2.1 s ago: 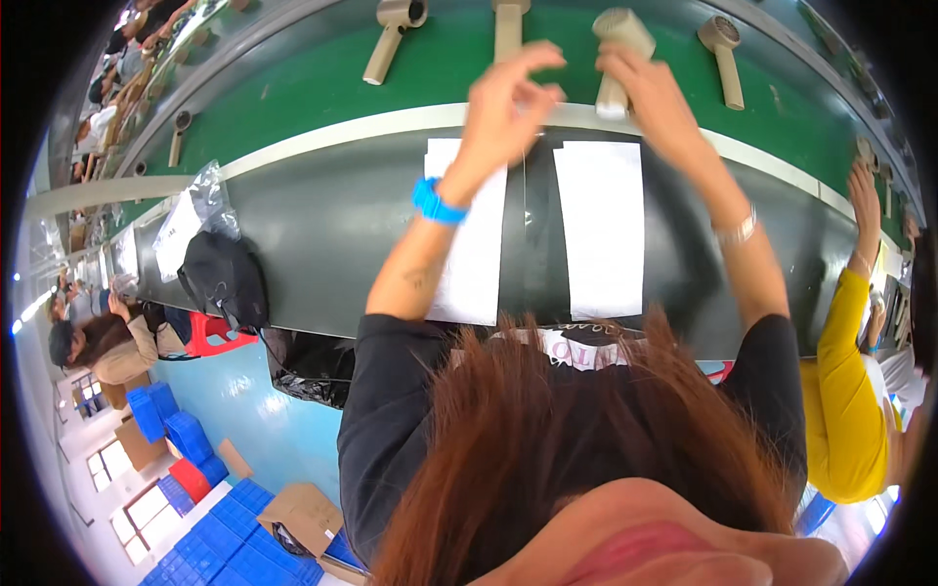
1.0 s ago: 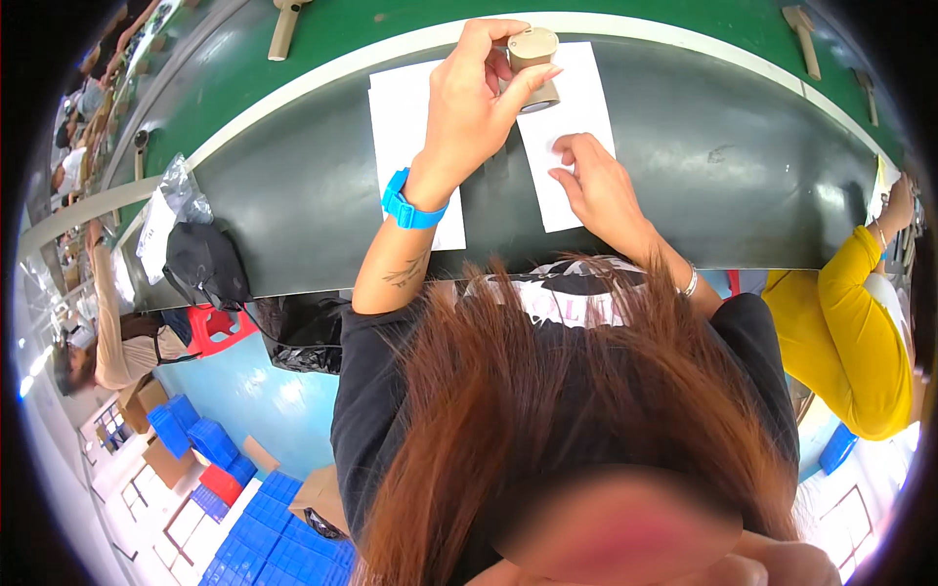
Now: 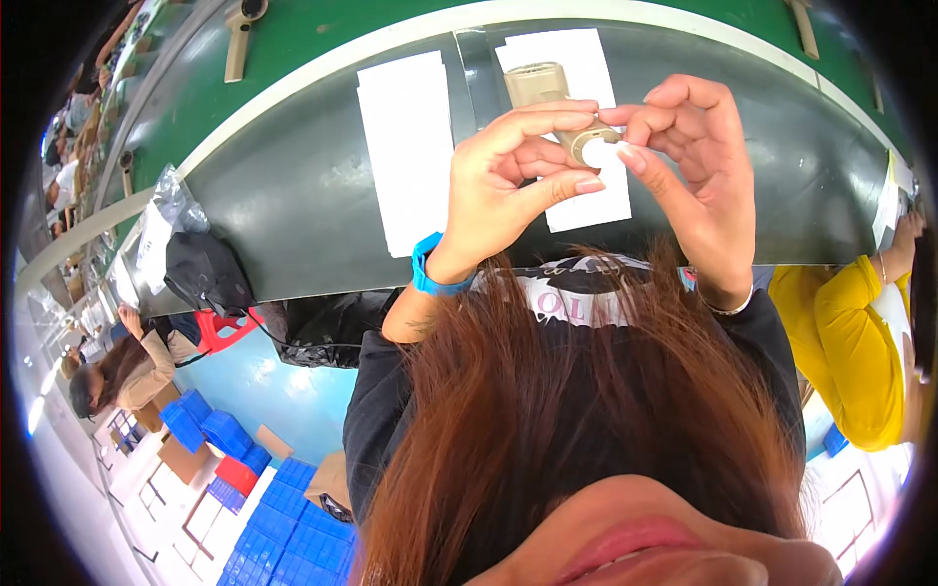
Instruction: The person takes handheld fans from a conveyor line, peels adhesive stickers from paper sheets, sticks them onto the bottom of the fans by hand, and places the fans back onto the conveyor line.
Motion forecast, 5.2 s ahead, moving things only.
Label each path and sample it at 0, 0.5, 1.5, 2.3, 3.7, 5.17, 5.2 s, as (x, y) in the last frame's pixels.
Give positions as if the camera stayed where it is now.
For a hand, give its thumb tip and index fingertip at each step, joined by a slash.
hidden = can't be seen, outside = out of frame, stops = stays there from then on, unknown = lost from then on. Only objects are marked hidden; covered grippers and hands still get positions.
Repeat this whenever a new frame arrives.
beige handheld fan: (557, 111) (553, 113) (570, 114) (571, 115) (483, 105) hidden hidden
beige handheld fan: (802, 25) (802, 25) (802, 25) (802, 25) (802, 25) (591, 106) (590, 105)
white oval sticker: (598, 152) (610, 146) (599, 157) (600, 161) (481, 131) hidden hidden
left hand: (582, 174)/(580, 116) (558, 148)/(576, 120) (577, 169)/(591, 117) (586, 177)/(595, 130) (507, 117)/(480, 103) (597, 114)/(587, 61) (595, 109)/(584, 58)
right hand: (626, 151)/(648, 91) (634, 150)/(656, 98) (624, 161)/(654, 112) (631, 166)/(654, 118) (512, 129)/(496, 102) (627, 168)/(628, 159) (625, 168)/(627, 160)

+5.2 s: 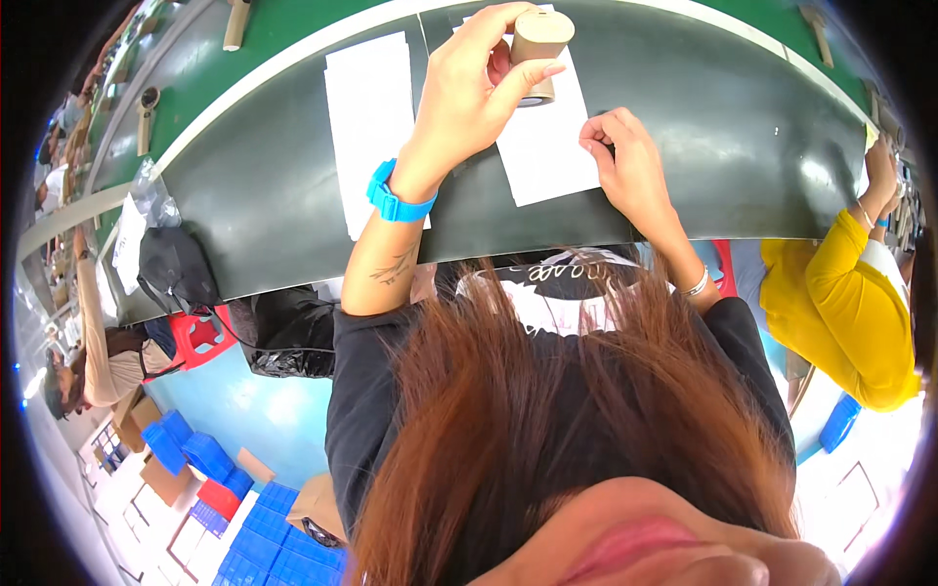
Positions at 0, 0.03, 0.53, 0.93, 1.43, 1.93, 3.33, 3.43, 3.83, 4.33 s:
beige handheld fan: (536, 56) (536, 56) (516, 58) (538, 104) (565, 115) (568, 112) (576, 111) (573, 112) (569, 103) outside
white oval sticker: hidden hidden (598, 148) (628, 131) (600, 164) (600, 162) (597, 167) (596, 169) (594, 165) outside
left hand: (545, 66)/(530, 17) (543, 63)/(528, 17) (529, 69)/(503, 23) (563, 137)/(547, 78) (588, 186)/(593, 117) (586, 182)/(599, 120) (589, 182)/(605, 140) (588, 179)/(603, 140) (584, 171)/(593, 133) outside
right hand: (590, 140)/(590, 130) (588, 140)/(589, 131) (616, 143)/(614, 137) (651, 135)/(665, 97) (625, 160)/(651, 116) (624, 159)/(648, 114) (623, 166)/(639, 111) (625, 166)/(644, 114) (619, 158)/(648, 100) (580, 83)/(594, 56)

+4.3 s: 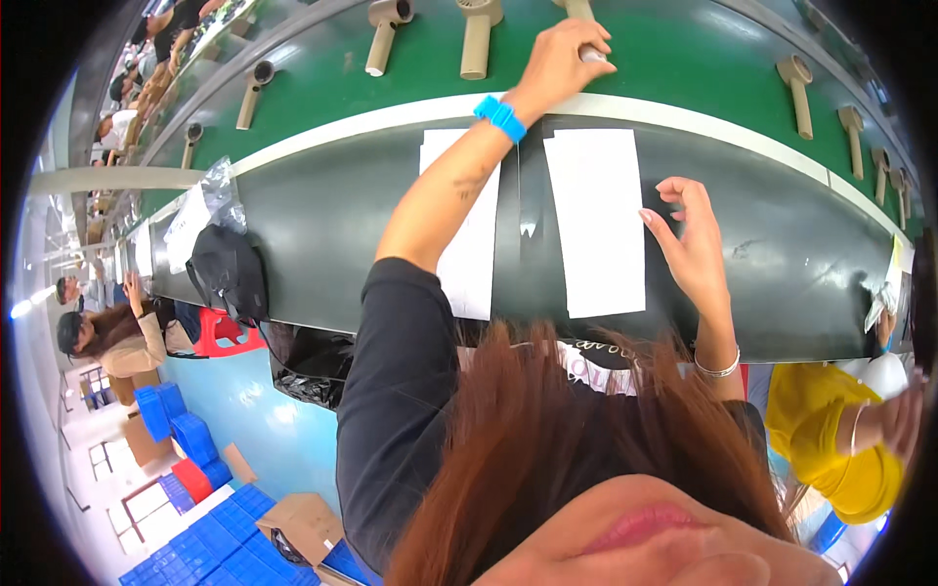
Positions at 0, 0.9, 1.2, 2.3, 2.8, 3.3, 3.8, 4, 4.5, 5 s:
beige handheld fan: (583, 29) hidden hidden hidden hidden (302, 114) stops
beige handheld fan: (478, 35) (476, 104) (570, 220) (612, 267) (619, 265) (617, 270) (616, 270) (620, 268) (623, 270) (603, 258)
white oval sticker: hidden hidden hidden (636, 308) (637, 305) (633, 306) (627, 303) (631, 303) (640, 308) (612, 287)
left hand: (595, 64)/(587, 48) (456, 78)/(428, 40) (574, 215)/(541, 157) (612, 304)/(631, 263) (617, 305)/(634, 266) (616, 308)/(631, 266) (618, 313)/(630, 276) (620, 310)/(632, 276) (625, 310)/(640, 280) (596, 281)/(606, 262)
right hand: (640, 210)/(657, 185) (616, 267)/(618, 256) (608, 264)/(610, 255) (652, 300)/(685, 265) (652, 300)/(684, 269) (650, 301)/(680, 272) (650, 307)/(680, 278) (651, 307)/(682, 276) (663, 306)/(701, 274) (614, 271)/(604, 229)

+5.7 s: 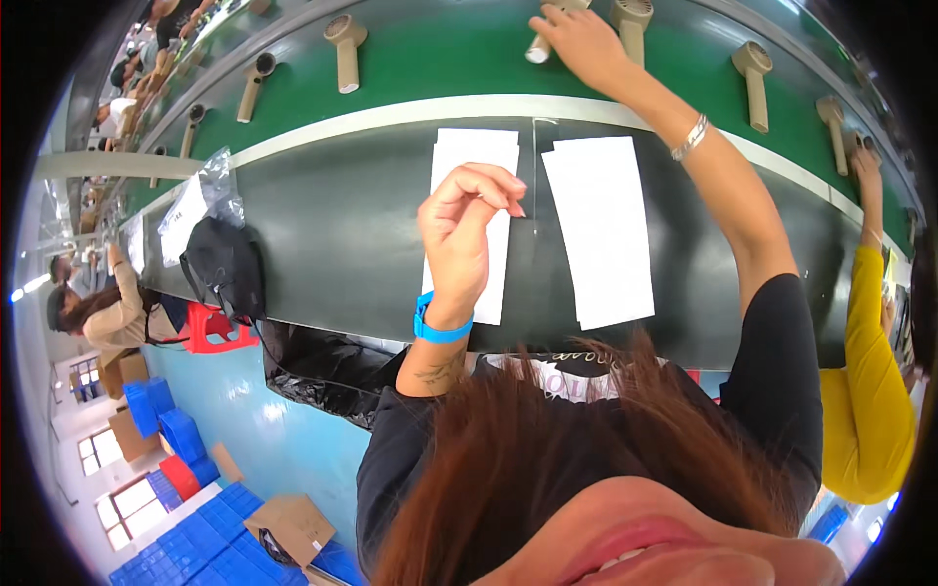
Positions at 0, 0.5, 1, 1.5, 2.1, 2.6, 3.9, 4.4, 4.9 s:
beige handheld fan: (551, 29) (333, 65) stops
beige handheld fan: (632, 28) (630, 37) (537, 214) (554, 213) (580, 196) (592, 267) (580, 261) stops
white oval sticker: (536, 56) (511, 78) hidden hidden hidden hidden hidden hidden hidden
white oval sticker: hidden hidden hidden hidden (666, 279) (646, 304) (601, 302) stops
left hand: (501, 189)/(500, 189) (579, 208)/(570, 162) (558, 207)/(573, 213) (566, 202)/(579, 213) (596, 225)/(578, 170) (598, 286)/(608, 260) (591, 318)/(603, 272) stops
right hand: (558, 43)/(538, 25) (661, 63)/(663, 45) (622, 294)/(619, 280) (595, 284)/(596, 276) (678, 292)/(685, 286) (653, 316)/(693, 275) (624, 310)/(657, 282) stops

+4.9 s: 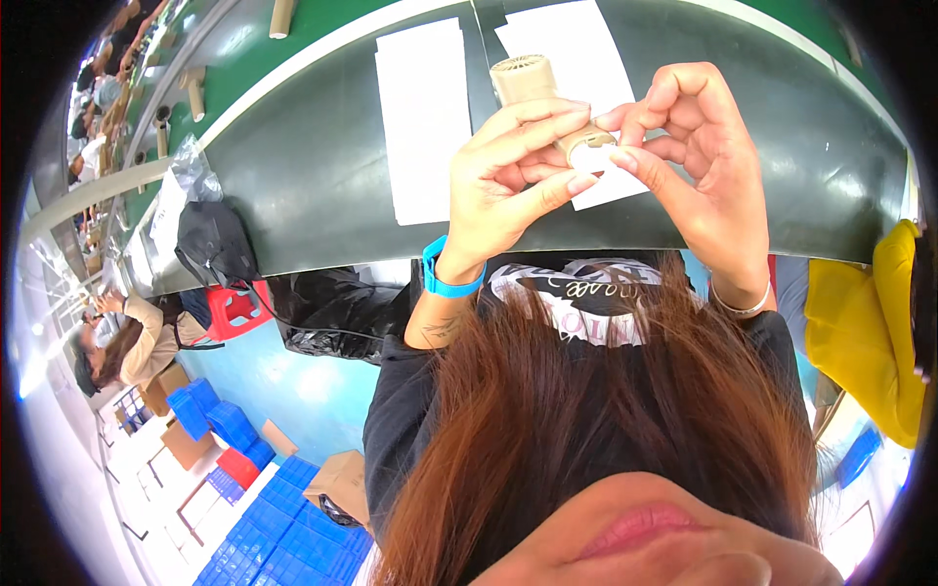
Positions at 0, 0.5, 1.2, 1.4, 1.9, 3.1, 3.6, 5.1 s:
beige handheld fan: (550, 110) (550, 109) (544, 104) (531, 21) outside stops
beige handheld fan: hidden hidden hidden hidden hidden (593, 97) (634, 111) (673, 121)
white oval sticker: (589, 157) (587, 158) (585, 152) (550, 66) outside stops
white oval sticker: hidden hidden hidden hidden hidden (692, 184) (754, 207) (743, 184)
left hand: (584, 179)/(582, 113) (584, 172)/(586, 117) (580, 161)/(578, 114) (569, 67)/(552, 30) outside (617, 142)/(602, 93) (648, 182)/(664, 118) (649, 164)/(663, 119)
right hand: (619, 152)/(645, 102) (623, 152)/(647, 102) (629, 137)/(663, 88) (634, 93)/(663, 56) (640, 80)/(647, 64) (682, 166)/(682, 161) (690, 164)/(721, 130) (692, 163)/(722, 116)

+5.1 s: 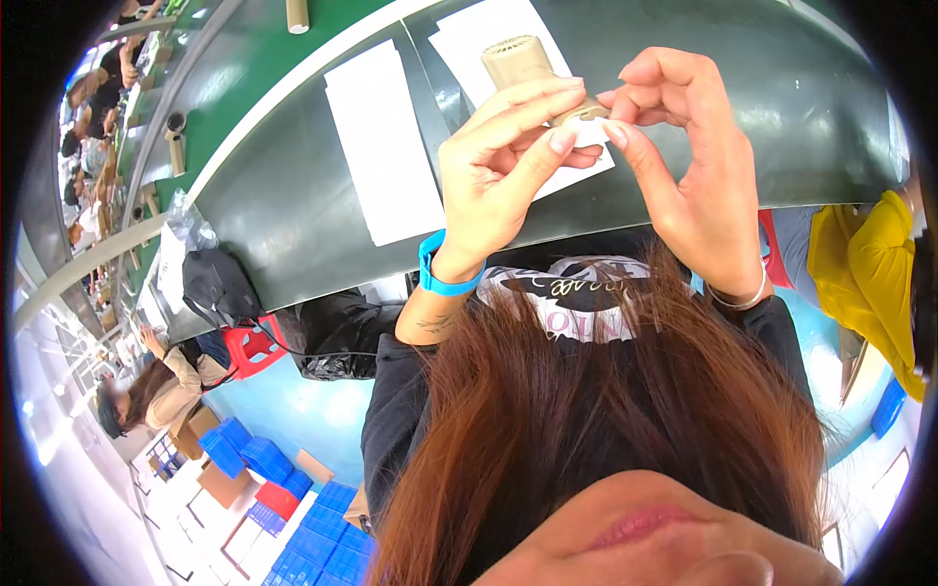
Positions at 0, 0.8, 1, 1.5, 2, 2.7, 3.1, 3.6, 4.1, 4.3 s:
beige handheld fan: (541, 91) (523, 100) (528, 103) (549, 101) (301, 46) outside outside outside stops
beige handheld fan: outside outside outside outside outside outside (476, 36) (572, 20) (544, 16) (542, 29)
white oval sticker: (585, 130) (557, 138) (569, 142) (598, 145) (368, 72) outside outside outside stops
left hand: (572, 140)/(576, 91) (553, 135)/(570, 90) (571, 146)/(573, 96) (583, 149)/(585, 107) (526, 100)/(510, 44) (234, 30)/(217, 26) (440, 45)/outside (549, 64)/(539, 9) (528, 42)/outside (525, 58)/(499, 5)
right hand: (613, 127)/(627, 69) (606, 124)/(619, 59) (609, 127)/(631, 58) (620, 130)/(649, 64) (516, 76)/(494, 23) outside (606, 119)/(600, 107) (607, 139)/(606, 129) (611, 125)/(612, 125) (632, 96)/(635, 95)

